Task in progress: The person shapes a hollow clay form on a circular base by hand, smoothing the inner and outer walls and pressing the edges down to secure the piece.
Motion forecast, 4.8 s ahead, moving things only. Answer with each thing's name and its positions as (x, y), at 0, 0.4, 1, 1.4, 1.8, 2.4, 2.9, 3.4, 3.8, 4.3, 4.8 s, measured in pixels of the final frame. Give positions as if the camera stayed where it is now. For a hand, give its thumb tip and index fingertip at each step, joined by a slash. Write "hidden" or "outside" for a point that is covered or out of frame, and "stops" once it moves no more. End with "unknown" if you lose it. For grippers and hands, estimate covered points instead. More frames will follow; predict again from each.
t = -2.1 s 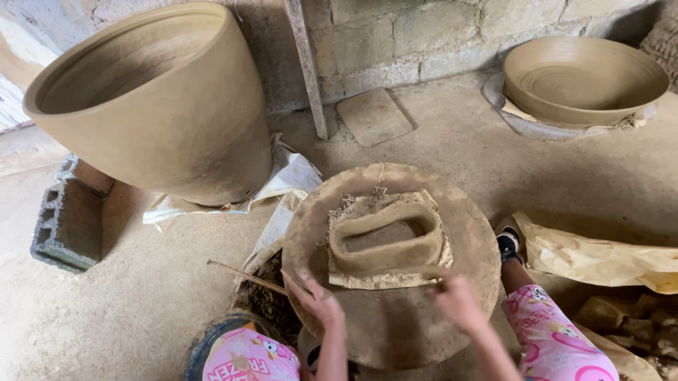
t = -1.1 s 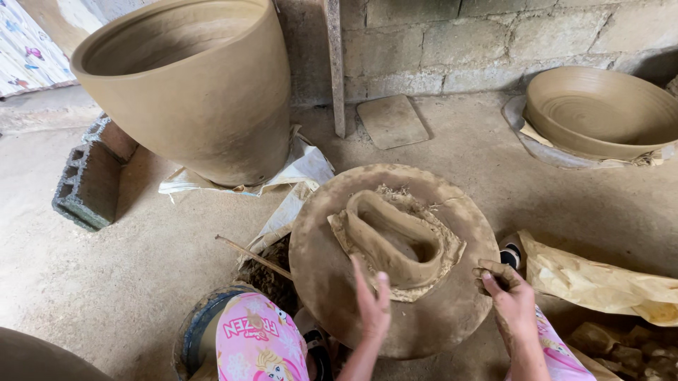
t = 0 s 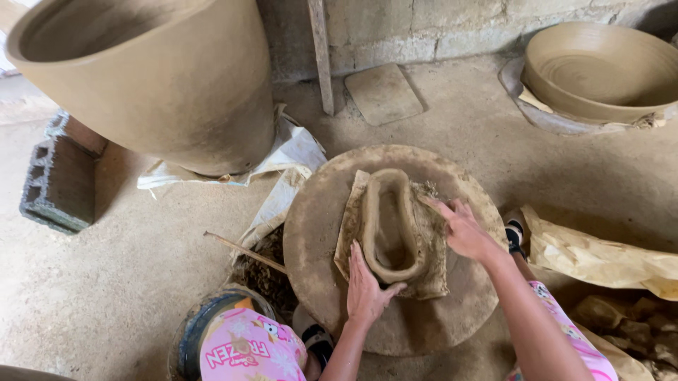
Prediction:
left hand: (407, 286)/(352, 243) (401, 285)/(350, 236) (399, 287)/(348, 236) (399, 289)/(348, 237) (401, 287)/(348, 237) (405, 287)/(348, 246) (408, 286)/(354, 246) (404, 282)/(352, 237) (394, 292)/(348, 232) (384, 292)/(346, 226) (384, 290)/(346, 226)
right hand: (455, 232)/(426, 200) (442, 223)/(407, 191) (452, 269)/(405, 243) (454, 274)/(405, 247) (454, 277)/(407, 248) (444, 240)/(426, 212) (429, 198)/(391, 176) (436, 229)/(396, 228) (450, 222)/(410, 198) (448, 219)/(408, 188) (443, 235)/(406, 207)

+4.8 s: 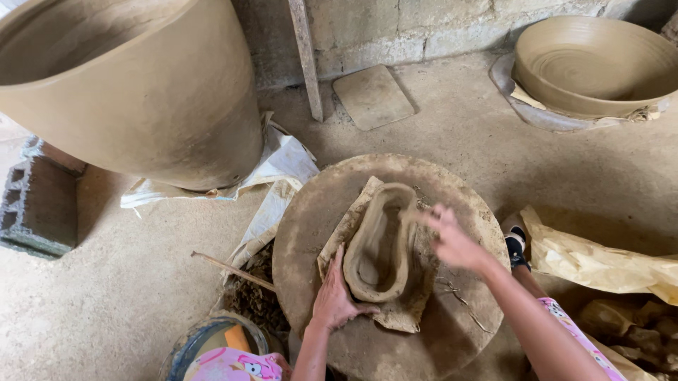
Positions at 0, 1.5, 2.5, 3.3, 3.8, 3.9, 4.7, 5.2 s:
left hand: (382, 313)/(338, 244) (388, 311)/(341, 242) (337, 227)/(342, 233) (360, 249)/(328, 216) (368, 245)/(326, 215) (370, 240)/(326, 214) (349, 241)/(308, 215) (360, 240)/(312, 212)
right hand: (442, 252)/(401, 223) (384, 237)/(370, 215) (362, 205)/(370, 221) (349, 205)/(353, 205) (355, 208)/(386, 211) (361, 210)/(396, 216) (348, 183)/(373, 193) (341, 178)/(340, 196)

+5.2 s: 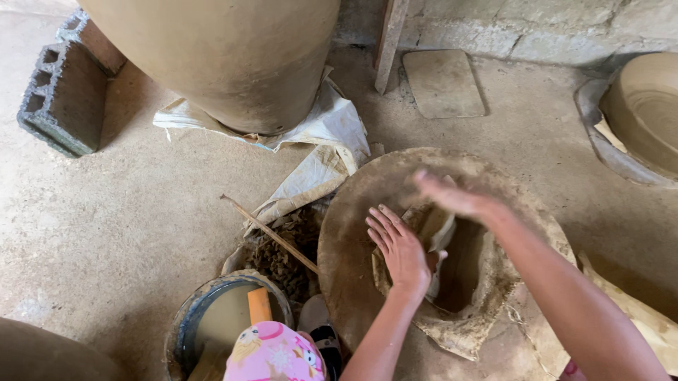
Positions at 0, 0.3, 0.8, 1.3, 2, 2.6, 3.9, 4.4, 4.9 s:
hollow oblong clay form: (450, 255) (454, 260) (437, 260) (445, 260) (427, 251) (437, 258) (447, 264) (448, 260) (449, 258)
left hand: (422, 248)/(380, 202) (494, 234)/(462, 214) (476, 244)/(458, 246) (476, 245)/(457, 241) (467, 237)/(453, 241) (410, 253)/(410, 233) (383, 311)/(356, 281) (397, 293)/(364, 263) (432, 290)/(412, 255)
right hand: (426, 175)/(410, 192) (528, 217)/(513, 206) (496, 266)/(478, 255) (509, 274)/(489, 247) (489, 264)/(471, 257) (494, 271)/(486, 232) (513, 347)/(518, 323) (493, 284)/(507, 237) (495, 316)/(516, 284)

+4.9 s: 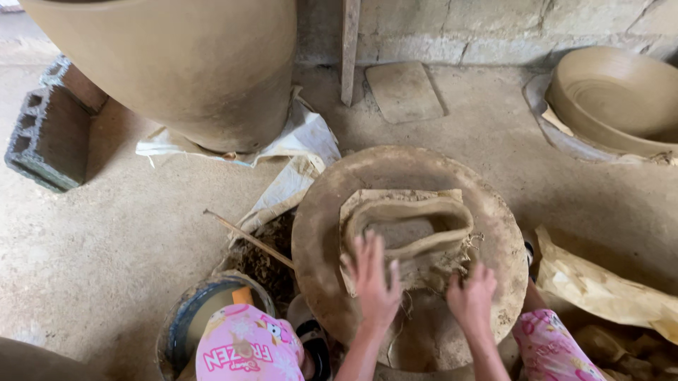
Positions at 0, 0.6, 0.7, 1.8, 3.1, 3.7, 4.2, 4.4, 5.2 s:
left hand: (395, 259)/(376, 231) (359, 264)/(331, 244) (363, 268)/(336, 248) (357, 274)/(332, 254) (361, 271)/(330, 252) (362, 271)/(330, 252) (361, 275)/(328, 256) (363, 275)/(331, 255) (373, 271)/(333, 251)
right hand: (458, 280)/(473, 249) (436, 251)/(434, 254) (437, 249)/(435, 252) (395, 284)/(426, 249) (427, 252)/(417, 201) (425, 259)/(410, 209) (451, 262)/(453, 213) (420, 266)/(411, 219) (422, 257)/(435, 197)

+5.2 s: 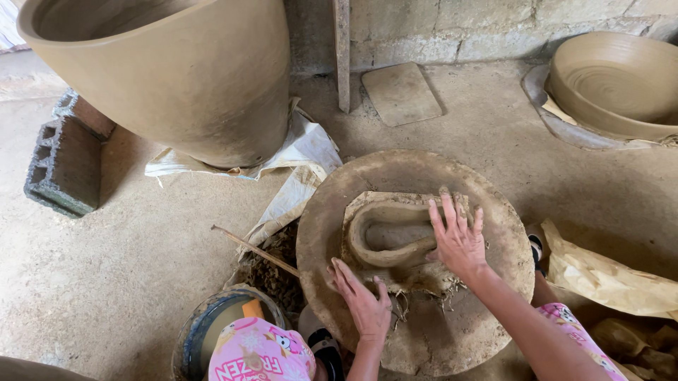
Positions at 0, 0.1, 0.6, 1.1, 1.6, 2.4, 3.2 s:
left hand: (377, 276)/(336, 260) (376, 275)/(335, 260) (374, 280)/(331, 263) (377, 285)/(343, 271) (351, 280)/(316, 270) (426, 234)/(418, 229) (436, 237)/(429, 232)
right hand: (426, 259)/(434, 199) (426, 257)/(441, 198) (488, 244)/(502, 194) (449, 254)/(485, 240) (420, 267)/(453, 259) (454, 274)/(441, 245) (446, 288)/(444, 262)

